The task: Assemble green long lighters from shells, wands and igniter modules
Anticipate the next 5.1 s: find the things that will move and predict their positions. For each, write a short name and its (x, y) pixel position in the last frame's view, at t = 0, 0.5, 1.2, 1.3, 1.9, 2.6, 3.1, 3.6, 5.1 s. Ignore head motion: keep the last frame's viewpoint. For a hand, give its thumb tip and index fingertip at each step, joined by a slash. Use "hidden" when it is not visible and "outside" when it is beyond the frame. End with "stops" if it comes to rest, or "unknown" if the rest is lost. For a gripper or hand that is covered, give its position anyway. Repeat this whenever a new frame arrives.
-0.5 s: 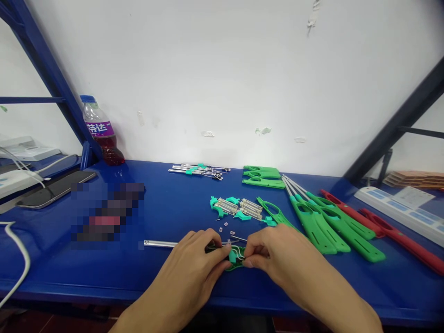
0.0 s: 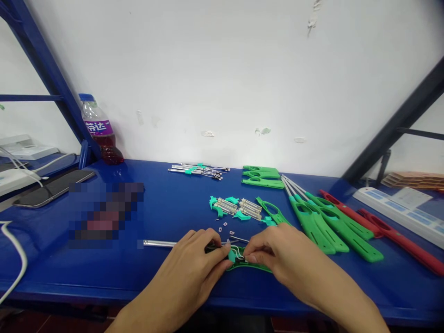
clear igniter module: (250, 212) (250, 212) (250, 212) (250, 212) (250, 212) (250, 212) (250, 212) (248, 209) (252, 202)
left hand: (225, 257)/(232, 257) (224, 259)/(231, 261) (221, 262)/(228, 262) (221, 262)/(228, 263) (195, 238)/(209, 241) (197, 232)/(211, 235) (203, 233)/(212, 237) (204, 219)/(210, 221) (220, 220)/(227, 222)
right hand: (257, 255)/(252, 272) (251, 261)/(247, 270) (266, 292)/(240, 271) (263, 284)/(242, 271) (255, 261)/(243, 255) (275, 211)/(265, 206) (260, 213)/(255, 212) (256, 211)/(250, 214) (259, 203)/(250, 199)

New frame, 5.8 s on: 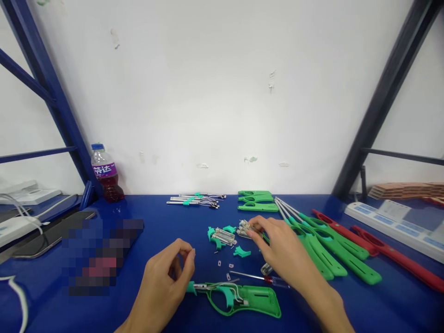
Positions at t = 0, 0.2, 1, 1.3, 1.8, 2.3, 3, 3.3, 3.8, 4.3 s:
clear igniter module: (247, 228) (244, 222) (212, 266) (211, 261) (212, 261) (211, 258) (211, 263) (211, 264) (216, 262) (243, 243)
small metal clip: hidden hidden (197, 261) (196, 256) (194, 250) (203, 255) (204, 262) (204, 264) (209, 261) hidden
left hand: (192, 251)/(191, 263) (193, 252)/(193, 261) (200, 248)/(194, 267) (197, 248)/(192, 266) (198, 246)/(193, 262) (204, 250)/(203, 262) (207, 257)/(202, 275) (208, 260)/(204, 281) (209, 258)/(211, 279) (220, 286)/(230, 286)
right hand: (248, 227)/(246, 230) (250, 225)/(245, 223) (205, 266)/(203, 268) (205, 263)/(201, 264) (211, 259)/(200, 261) (217, 252)/(204, 263) (219, 253)/(209, 267) (220, 252)/(210, 269) (224, 245)/(225, 269) (241, 261)/(248, 263)

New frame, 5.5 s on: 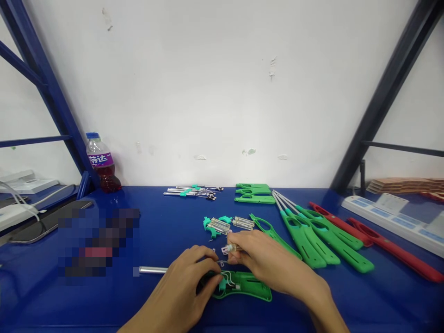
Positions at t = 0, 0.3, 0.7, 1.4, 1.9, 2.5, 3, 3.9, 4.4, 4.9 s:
clear igniter module: (231, 248) (231, 246) (233, 244) (238, 250) (240, 249) (240, 252) (240, 252) (240, 251) (240, 254) (238, 249)
left hand: (215, 273)/(223, 280) (216, 273)/(224, 280) (217, 262)/(230, 259) (212, 254)/(223, 253) (214, 256)/(226, 255) (215, 257)/(227, 259) (215, 257)/(228, 258) (216, 257)/(223, 264) (217, 259)/(224, 264) (213, 253)/(220, 258)
right hand: (239, 251)/(242, 263) (238, 250)/(243, 263) (232, 250)/(240, 258) (229, 252)/(229, 258) (229, 253)/(227, 258) (228, 257)/(226, 263) (228, 256)/(224, 261) (229, 259)/(226, 261) (229, 258)/(225, 264) (228, 253)/(224, 256)

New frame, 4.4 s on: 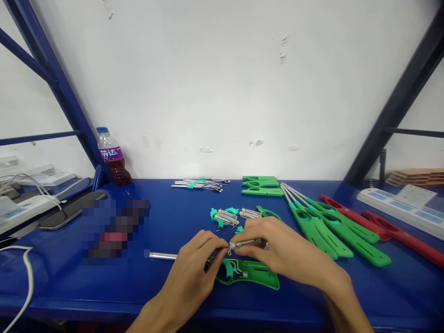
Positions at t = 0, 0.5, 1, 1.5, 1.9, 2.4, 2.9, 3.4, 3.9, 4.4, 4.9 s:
open green lighter shell with metal wand: (228, 269) (228, 269) (228, 269) (228, 269) (228, 269) (228, 268) (226, 266) (226, 266) (219, 265) stops
clear igniter module: (247, 243) (245, 239) (245, 242) (245, 243) (247, 245) (255, 255) (250, 260) (249, 261) (240, 262) stops
left hand: (223, 247)/(231, 252) (220, 242)/(227, 246) (222, 245)/(228, 251) (222, 246)/(230, 251) (222, 247)/(231, 251) (231, 277)/(236, 257) (225, 273)/(232, 256) (224, 271)/(232, 261) (217, 270)/(224, 262) (214, 272)/(223, 263) (214, 272)/(222, 267)
right hand: (236, 247)/(231, 253) (235, 242)/(231, 245) (238, 248)/(240, 253) (239, 249)/(240, 253) (241, 250)/(238, 252) (251, 263)/(249, 264) (253, 267)/(251, 266) (252, 264)/(252, 265) (243, 268)/(244, 269) stops

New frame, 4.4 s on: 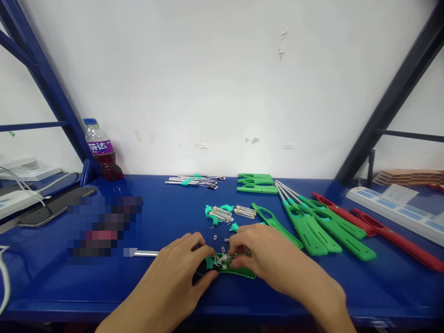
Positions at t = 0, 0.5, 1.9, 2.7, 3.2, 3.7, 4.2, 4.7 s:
left hand: (208, 269)/(217, 260) (207, 269)/(215, 264) (208, 269)/(221, 271) (208, 270)/(217, 272) (208, 269)/(215, 273) (208, 270)/(214, 275) (208, 270)/(216, 275) (207, 270)/(216, 269)
right hand: (235, 262)/(236, 266) (235, 262)/(236, 267) (242, 252)/(232, 267) (255, 226)/(246, 228) (284, 222)/(278, 215) (273, 226)/(274, 221) stops

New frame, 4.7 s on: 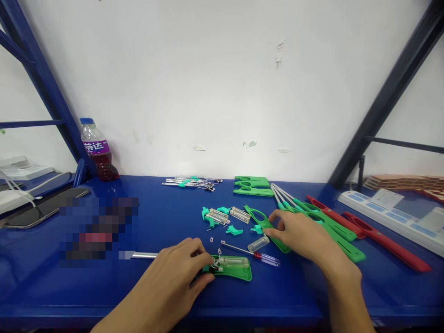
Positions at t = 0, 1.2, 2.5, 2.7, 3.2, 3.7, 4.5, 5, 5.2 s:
left hand: (203, 273)/(212, 272) (204, 271)/(207, 274) (188, 279)/(212, 271) (186, 283)/(215, 267) (194, 283)/(219, 263) (206, 268)/(215, 273) (209, 268)/(217, 270) stops
right hand: (268, 228)/(270, 224) (268, 228)/(269, 223) (268, 228)/(269, 222) (267, 228)/(269, 222) (268, 228)/(269, 222) (252, 220)/(257, 226) (225, 257)/(225, 260) (228, 257)/(228, 265) (228, 257)/(228, 266)

